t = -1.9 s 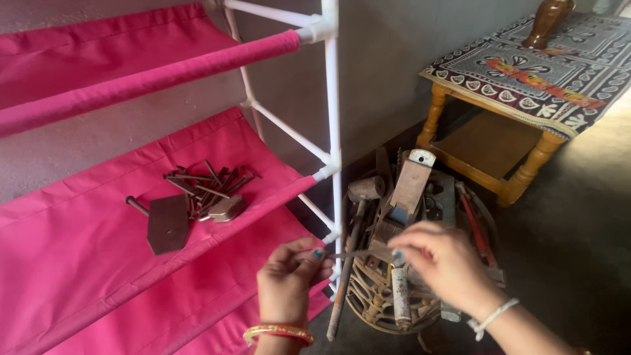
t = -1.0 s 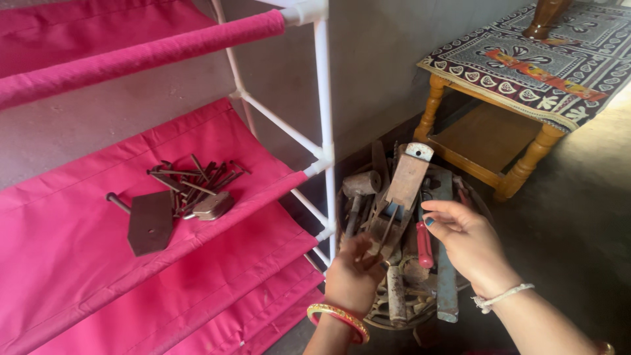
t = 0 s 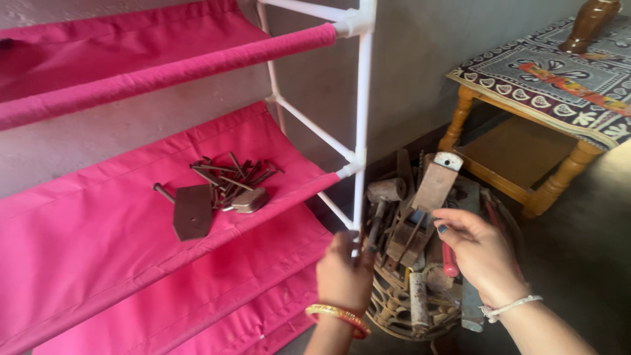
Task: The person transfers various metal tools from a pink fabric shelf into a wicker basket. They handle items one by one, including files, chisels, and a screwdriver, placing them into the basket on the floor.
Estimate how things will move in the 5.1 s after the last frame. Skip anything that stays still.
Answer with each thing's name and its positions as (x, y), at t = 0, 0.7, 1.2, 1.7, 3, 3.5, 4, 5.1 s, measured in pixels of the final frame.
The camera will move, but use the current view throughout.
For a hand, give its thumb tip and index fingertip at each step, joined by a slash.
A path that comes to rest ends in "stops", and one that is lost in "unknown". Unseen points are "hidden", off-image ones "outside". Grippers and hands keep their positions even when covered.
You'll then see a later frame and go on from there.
bunch of rusty nails: (234, 177) (241, 174) (240, 155) (151, 128) (377, 261) (350, 257) (353, 253) (373, 264)
left hand: (367, 246)/(355, 235) (256, 181)/(227, 177) (240, 161)/(228, 168) (161, 132)/(171, 135) (376, 283)/(387, 288) (350, 272)/(360, 272) (352, 266)/(365, 265) (369, 276)/(372, 258)
right hand: (442, 228)/(434, 214) (402, 225)/(396, 208) (405, 224)/(399, 206) (420, 231)/(414, 218) (402, 231)/(386, 230) (404, 226)/(392, 222) (367, 260)/(368, 249) (410, 227)/(393, 228)

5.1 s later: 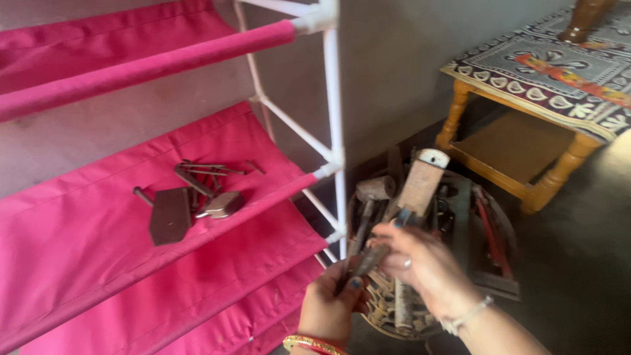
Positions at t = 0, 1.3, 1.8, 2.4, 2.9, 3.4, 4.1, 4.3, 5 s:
bunch of rusty nails: (359, 267) (393, 223) stops
flat dark metal blade: (171, 215) (171, 215) (171, 215) (171, 215) (157, 202) (280, 168) (416, 233) (424, 230) (426, 237)
left hand: (357, 279)/(360, 260) (394, 252)/(377, 217) (351, 255)/(337, 220) (155, 231)/(125, 239) (151, 217)/(143, 221) (262, 202)/(259, 204) (410, 258)/(406, 245) (417, 265)/(415, 243) (309, 224)/(310, 203)
right hand: (397, 229)/(381, 229) (458, 198)/(442, 209) (439, 196)/(434, 198) (367, 230)/(373, 208) (397, 214)/(399, 195) (477, 211)/(476, 192) (496, 226)/(491, 213) (493, 228)/(488, 213) (461, 227)/(455, 212)

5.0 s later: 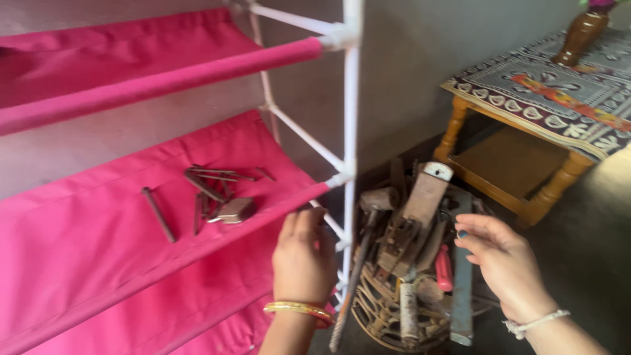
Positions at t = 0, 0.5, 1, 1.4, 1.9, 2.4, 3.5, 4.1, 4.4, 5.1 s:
bunch of long rusty nails: (213, 182) (213, 182) (213, 182) (214, 173) (221, 178) (222, 181) (232, 177) (185, 180) (192, 175) (189, 188)
narrow flat metal bar: (204, 186) (204, 186) (204, 186) (193, 184) (153, 226) stops
left hand: (320, 230)/(322, 209) (192, 256)/(181, 227) (146, 283)/(125, 256) (143, 273)/(125, 253) (149, 269)/(131, 256) (149, 268)/(128, 254) (145, 267)/(132, 258) (143, 266)/(131, 258) (144, 266)/(132, 262) (142, 266)/(133, 257)
right hand: (465, 237)/(459, 222) (391, 246)/(383, 226) (242, 184)/(239, 177) (237, 192)/(244, 193) (234, 165)/(234, 162) (236, 185)/(245, 175) (241, 191)/(269, 182) (209, 186)/(224, 178) (215, 186)/(231, 182) (203, 197)/(225, 195)

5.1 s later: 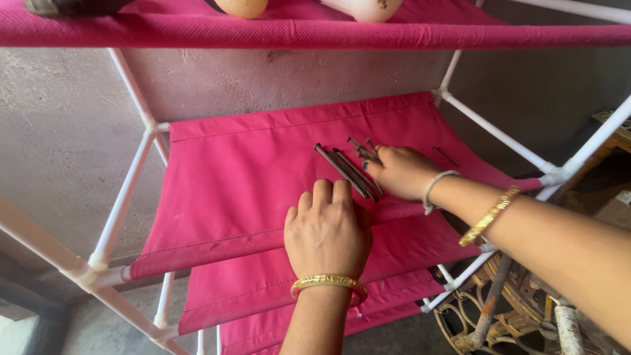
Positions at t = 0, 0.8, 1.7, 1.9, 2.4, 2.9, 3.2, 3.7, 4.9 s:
bunch of long rusty nails: (366, 152) (497, 298) (491, 293) (487, 300) (490, 306) (494, 317) (498, 320) (512, 287) (545, 242)
left hand: (349, 205)/(342, 196) (468, 267)/(453, 244) (478, 275)/(474, 241) (470, 274)/(472, 247) (467, 282)/(469, 259) (479, 301)/(484, 267) (480, 308)/(481, 292) (479, 277)/(481, 267) (520, 238)/(524, 220)
right hand: (368, 164)/(379, 168) (507, 292)/(482, 304) (492, 291)/(476, 303) (498, 295)/(470, 297) (503, 267)/(469, 305) (489, 285)/(471, 299) (490, 289)/(480, 308) (526, 280)/(502, 277) (559, 257)/(554, 243)

